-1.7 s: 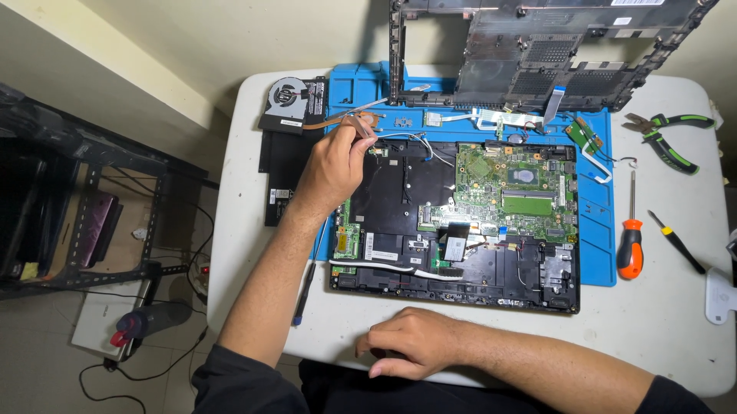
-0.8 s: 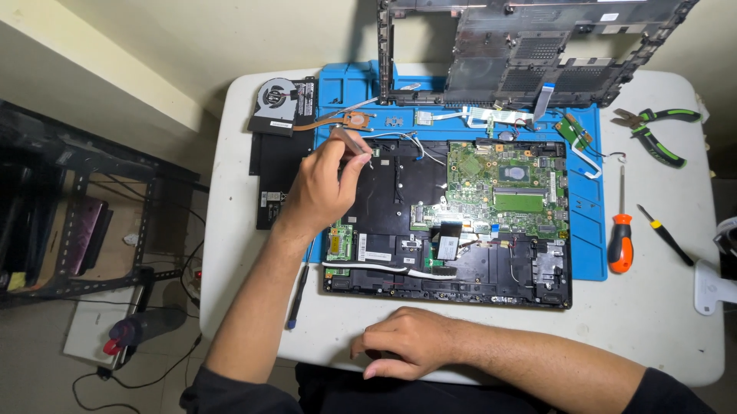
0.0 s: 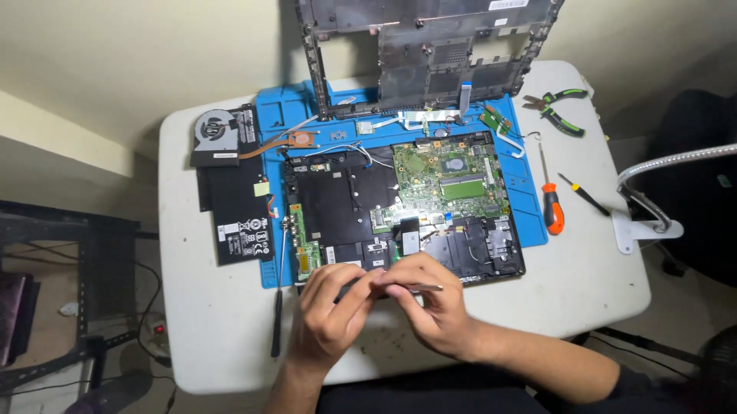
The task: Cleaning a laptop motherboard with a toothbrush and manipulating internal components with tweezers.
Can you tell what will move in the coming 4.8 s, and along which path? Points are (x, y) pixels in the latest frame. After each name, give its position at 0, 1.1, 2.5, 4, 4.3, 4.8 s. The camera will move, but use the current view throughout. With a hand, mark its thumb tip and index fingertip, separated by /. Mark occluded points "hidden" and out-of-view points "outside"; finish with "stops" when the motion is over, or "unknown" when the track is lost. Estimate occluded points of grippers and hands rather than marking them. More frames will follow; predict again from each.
metal tweezers: (410, 287) (442, 120) (503, 99) (442, 150) (491, 194) (459, 105)
long white ribbon cable with small green board: (389, 122) (389, 122) (389, 122) (389, 94) (384, 173) (410, 109)
left hand: (375, 283)/(376, 270) (364, 283)/(356, 272) (364, 284)/(358, 274) (363, 280)/(358, 280) stops
right hand: (393, 286)/(380, 278) (442, 115)/(456, 114) (498, 95)/(518, 93) (431, 136)/(442, 125) (442, 202)/(444, 209) (439, 107)/(458, 93)

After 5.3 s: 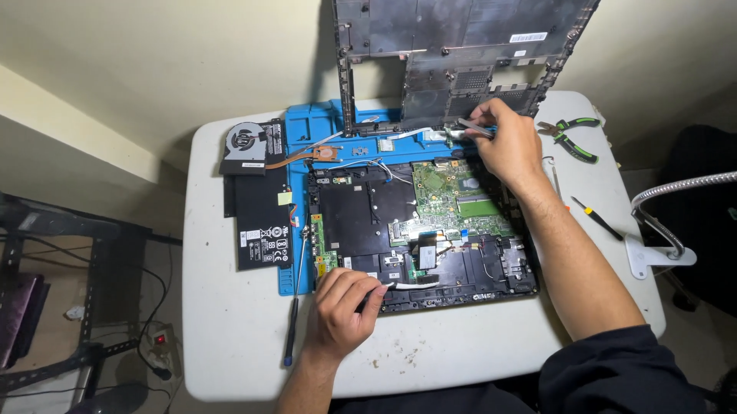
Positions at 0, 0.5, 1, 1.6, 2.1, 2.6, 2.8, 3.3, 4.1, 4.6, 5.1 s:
metal tweezers: (476, 128) (527, 147) (540, 157) (508, 162) (501, 160) (519, 126) (501, 124) (417, 147) (415, 169) (422, 150) (469, 161)
left hand: (384, 286)/(377, 288) (384, 285)/(381, 287) (397, 304)/(383, 294) (360, 311)/(370, 303) (361, 314)/(370, 305) (365, 315)/(370, 305) (366, 315)/(370, 306) (368, 316)/(370, 306) (366, 313)/(371, 307) (367, 313)/(371, 306) (375, 330)/(366, 310)
right hand: (471, 132)/(475, 117) (536, 156)/(522, 148) (530, 158)/(532, 157) (502, 161)/(504, 148) (487, 157)/(499, 151) (525, 141)/(508, 140) (485, 132)/(485, 129) (405, 153)/(409, 147) (405, 175)/(406, 169) (423, 150)/(425, 148) (465, 160)/(467, 160)

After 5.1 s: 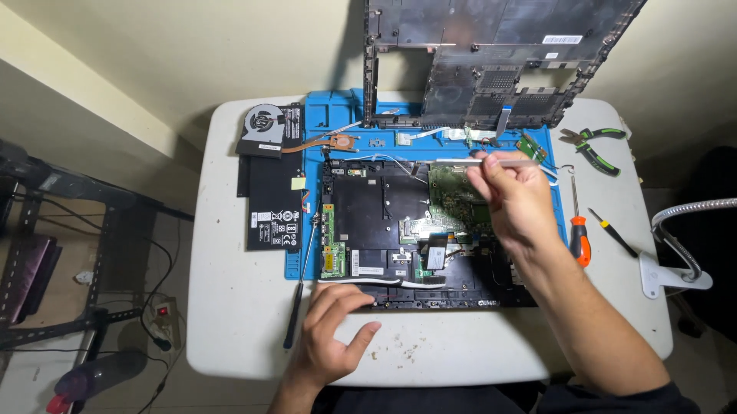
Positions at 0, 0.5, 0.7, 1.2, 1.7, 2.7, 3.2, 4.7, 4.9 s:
metal tweezers: (489, 162) (465, 229) (471, 240) (457, 262) (431, 259) (438, 229) (467, 222) (453, 234) (453, 232)
black and white toothbrush: (382, 282) (382, 282) (382, 282) (382, 282) (382, 282) (382, 282) (382, 282) (398, 258) (394, 257)
short blue-tipped ribbon cable with tiny board: (403, 167) (382, 221) (385, 223) (377, 218) (400, 217) (421, 187) (457, 175) (426, 221) (427, 221)
left hand: (378, 323)/(370, 302) (412, 244)/(397, 223) (422, 241)/(412, 230) (441, 256)/(441, 256) (444, 268)/(441, 271) (300, 284)/(302, 272) (342, 281)/(335, 260) (390, 271)/(390, 261) (385, 270)/(385, 258)
right hand: (486, 160)/(487, 160) (485, 222)/(481, 224) (489, 236)/(485, 239) (475, 272)/(478, 269) (442, 279)/(447, 297) (444, 241)/(440, 259) (468, 222)/(460, 236) (455, 238)/(445, 251) (457, 235)/(448, 250)

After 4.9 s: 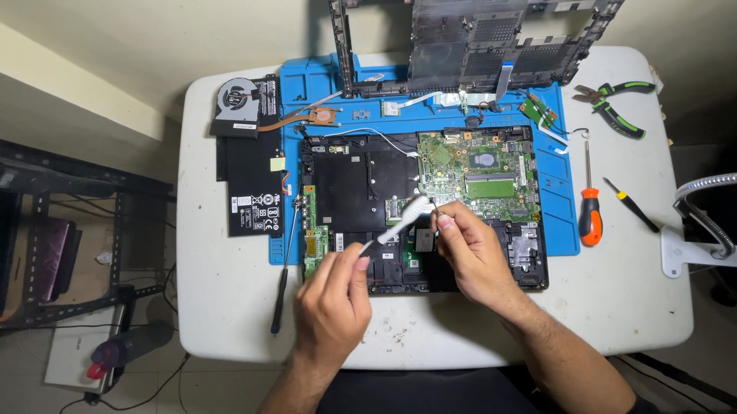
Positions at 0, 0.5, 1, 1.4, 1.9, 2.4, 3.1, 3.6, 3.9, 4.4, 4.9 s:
metal tweezers: (439, 215) (445, 214) (465, 231) (478, 239) (480, 240) (478, 240) (478, 237) (449, 228) (445, 229) (448, 228) (452, 259)
black and white toothbrush: (370, 246) (342, 238) (307, 273) (314, 280) (329, 275) (337, 281) (306, 239) (307, 204) (316, 206) (322, 204) (322, 206)
short blue-tipped ribbon cable with tiny board: (412, 204) (412, 206) (385, 247) (376, 271) (371, 276) (368, 275) (369, 269) (363, 259) (363, 260) stops
left hand: (359, 261)/(361, 248) (333, 255)/(333, 241) (295, 286)/(305, 272) (295, 290)/(301, 278) (310, 282)/(311, 272) (317, 291)/(321, 279) (287, 251)/(291, 244) (298, 217)/(298, 206) (303, 219)/(309, 203) (312, 222)/(315, 204) (384, 283)/(371, 252)
right hand: (443, 219)/(434, 235) (450, 218)/(440, 234) (448, 232)/(434, 229) (436, 234)/(430, 247) (444, 235)/(437, 259) (446, 232)/(451, 263) (447, 236)/(429, 250) (415, 234)/(416, 234) (415, 237)/(413, 237) (413, 233)/(418, 236) (462, 237)/(455, 217)

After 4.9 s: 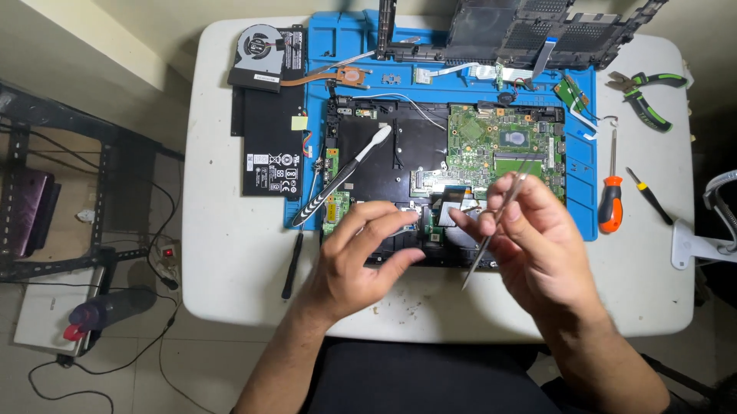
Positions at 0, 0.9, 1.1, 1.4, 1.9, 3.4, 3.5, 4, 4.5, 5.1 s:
metal tweezers: (493, 230) (383, 228) (386, 221) (394, 221) (401, 226) (379, 220) (381, 223) (386, 229) (389, 227) (370, 209)
short blue-tipped ribbon cable with tiny board: (403, 230) (415, 224) (417, 224) (417, 219) (418, 212) (413, 187) stops
left hand: (419, 250)/(412, 217) (403, 230)/(400, 221) (404, 221)/(397, 217) (415, 224)/(406, 217) (416, 225)/(414, 219) (391, 217)/(393, 213) (395, 220)/(396, 215) (401, 225)/(403, 219) (406, 221)/(408, 217) (385, 202)/(387, 203)
right hand: (507, 207)/(498, 188) (575, 146)/(589, 143) (599, 146)/(612, 145) (594, 145)/(606, 147) (593, 148)/(604, 149) (559, 152)/(567, 154) stops

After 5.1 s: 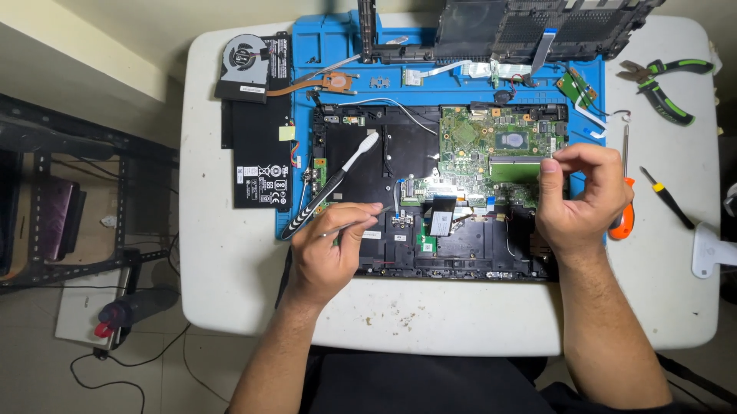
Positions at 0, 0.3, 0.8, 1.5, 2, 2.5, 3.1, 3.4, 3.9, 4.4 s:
metal tweezers: (351, 224) (353, 214) (362, 230) (373, 232) (364, 232) (361, 230) (360, 232) (369, 231) (418, 222) (457, 213)
left hand: (367, 216)/(368, 218) (367, 207)/(369, 206) (375, 223)/(376, 223) (389, 228)/(390, 226) (377, 227)/(380, 226) (369, 229)/(371, 226) (372, 230)/(373, 225) (383, 226)/(380, 220) (422, 225)/(422, 214) (319, 215)/(309, 212)
right hand: (554, 157)/(562, 160) (551, 157)/(559, 159) (550, 157)/(559, 158) (549, 156)/(558, 159) (549, 155)/(557, 159) (548, 156)/(557, 159) (547, 156)/(554, 159) (506, 179)/(515, 167) (424, 220)/(414, 211) (435, 213)/(439, 211)

